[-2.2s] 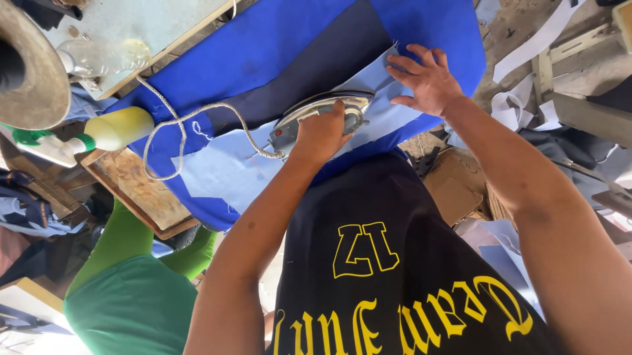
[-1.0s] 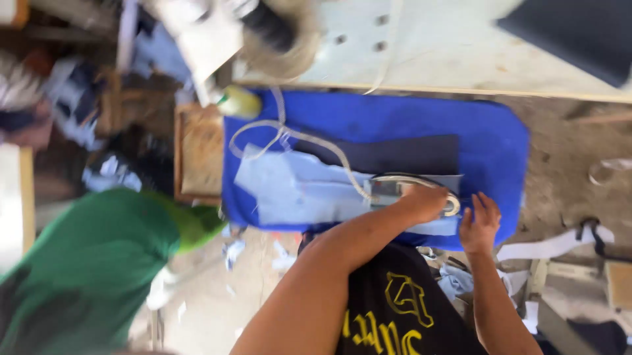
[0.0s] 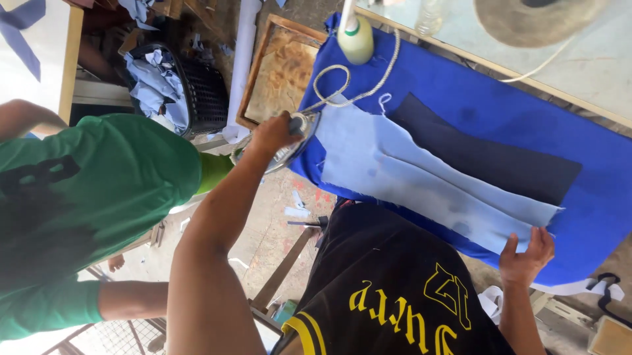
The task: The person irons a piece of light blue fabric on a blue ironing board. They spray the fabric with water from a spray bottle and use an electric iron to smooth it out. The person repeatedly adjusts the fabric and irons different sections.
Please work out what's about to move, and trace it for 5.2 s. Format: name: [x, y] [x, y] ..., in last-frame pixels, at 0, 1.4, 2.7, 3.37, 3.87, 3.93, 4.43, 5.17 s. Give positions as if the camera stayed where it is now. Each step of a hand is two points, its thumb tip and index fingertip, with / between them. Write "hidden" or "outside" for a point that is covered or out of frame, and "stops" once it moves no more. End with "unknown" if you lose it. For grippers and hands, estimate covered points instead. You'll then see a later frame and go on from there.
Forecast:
electric iron: [276, 143] [273, 101] [274, 122] stops
light blue and navy fabric piece: [434, 173] [433, 171] [420, 171] [442, 187] [448, 209] [472, 245] outside outside
left hand: [302, 138]/[289, 122] [284, 87]/[260, 73] [324, 176]/[318, 173] [373, 181]/[366, 151] [468, 225]/[449, 227] [480, 271]/[466, 271] outside outside
right hand: [514, 231]/[534, 224] [462, 225]/[482, 219] [500, 248]/[514, 251] [523, 234]/[554, 231] [395, 227]/[421, 220] [363, 216]/[409, 207] outside outside

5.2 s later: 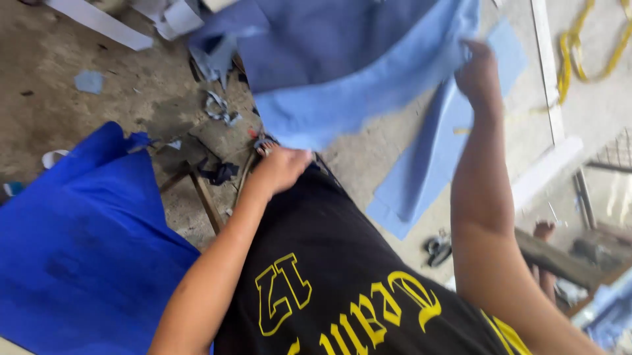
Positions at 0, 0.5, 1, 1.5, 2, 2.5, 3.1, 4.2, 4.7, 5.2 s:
light blue and navy fabric piece: [355, 74] [340, 82] [340, 82] [340, 82] hidden hidden hidden hidden hidden hidden
light blue and navy fabric piece: [222, 35] [209, 141] [198, 238] [187, 327] [148, 307] [150, 289] [146, 281] [152, 279] [97, 272] [106, 301]
left hand: [306, 153]/[304, 157] [200, 238]/[193, 236] [226, 259]/[218, 253] [187, 315]/[155, 320] outside [215, 311]/[211, 320] [227, 322]/[223, 321] [220, 332]/[224, 333] outside outside

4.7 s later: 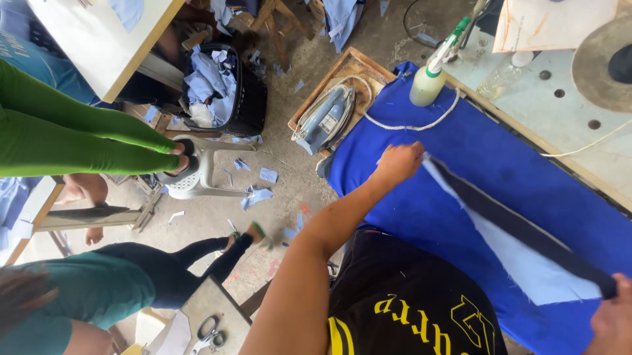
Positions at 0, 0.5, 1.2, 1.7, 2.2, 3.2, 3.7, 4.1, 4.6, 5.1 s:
light blue and navy fabric piece: [513, 237] [503, 206] [459, 228] [479, 234] [470, 206] [462, 215] [462, 190] [492, 215] [436, 311] [535, 195]
left hand: [419, 155]/[417, 154] [412, 170]/[414, 169] [370, 197]/[372, 197] [364, 183]/[367, 185] [380, 180]/[379, 169] [454, 143]/[464, 114] [496, 285]/[495, 253] [512, 308]/[523, 298] [535, 301]/[518, 288] [465, 122]/[472, 118]
right hand: [621, 276]/[625, 272] [588, 299]/[603, 300] [516, 303]/[526, 307] [623, 284]/outside [505, 263]/[534, 257] [525, 297]/[520, 297] [499, 270]/[495, 262] [512, 253]/[523, 225] [455, 251]/[447, 233] [606, 273]/[620, 258]

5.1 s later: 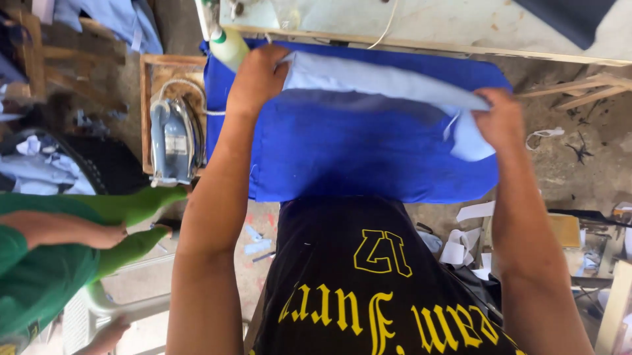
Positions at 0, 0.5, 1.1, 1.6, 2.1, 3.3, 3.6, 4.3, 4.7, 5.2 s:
light blue and navy fabric piece: [385, 91] [366, 128] [366, 133] [367, 145] [375, 155] stops
spray bottle with green and white nozzle: [227, 45] [227, 45] [227, 45] [227, 45] [227, 45] [194, 30] [161, 79] [383, 217] [367, 220] [331, 233]
left hand: [285, 69]/[288, 61] [279, 163]/[283, 155] [271, 173]/[272, 163] [274, 181]/[276, 170] [299, 156]/[301, 140] [246, 49]/[229, 39] [250, 103]/[226, 88] [368, 228]/[356, 176] [357, 225]/[355, 178] [312, 233]/[319, 196]
right hand: [472, 113]/[473, 95] [429, 170]/[433, 160] [442, 187]/[445, 182] [449, 189]/[451, 185] [412, 163]/[425, 143] [380, 206]/[403, 188] [343, 189]/[363, 158] [362, 215]/[380, 162] [360, 210]/[382, 165] [370, 202]/[373, 193]

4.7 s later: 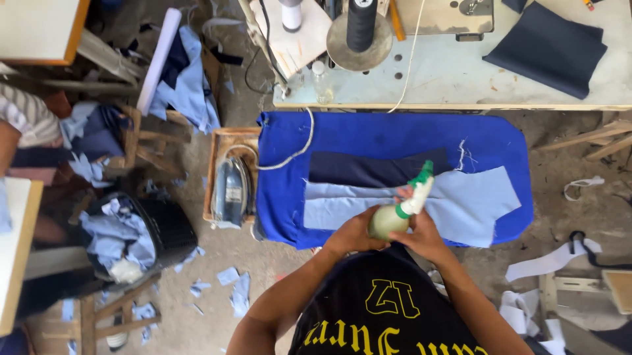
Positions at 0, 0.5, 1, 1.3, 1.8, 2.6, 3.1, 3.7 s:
spray bottle with green and white nozzle: [391, 219] [367, 247] [373, 248] [379, 243] [386, 240] [357, 245] [336, 250] [318, 253]
left hand: [387, 249]/[382, 207] [346, 259]/[350, 227] [257, 269]/[253, 265] [247, 270]/[244, 269] [251, 260]/[249, 259] [245, 267]/[243, 268] [242, 273]/[238, 272] [237, 283]/[236, 283]
right hand: [389, 233]/[405, 192] [398, 232]/[401, 224] [415, 229]/[402, 235] [419, 224]/[409, 228] [428, 219]/[418, 224] [394, 220]/[384, 226] [369, 219]/[360, 224] [344, 219]/[339, 227]

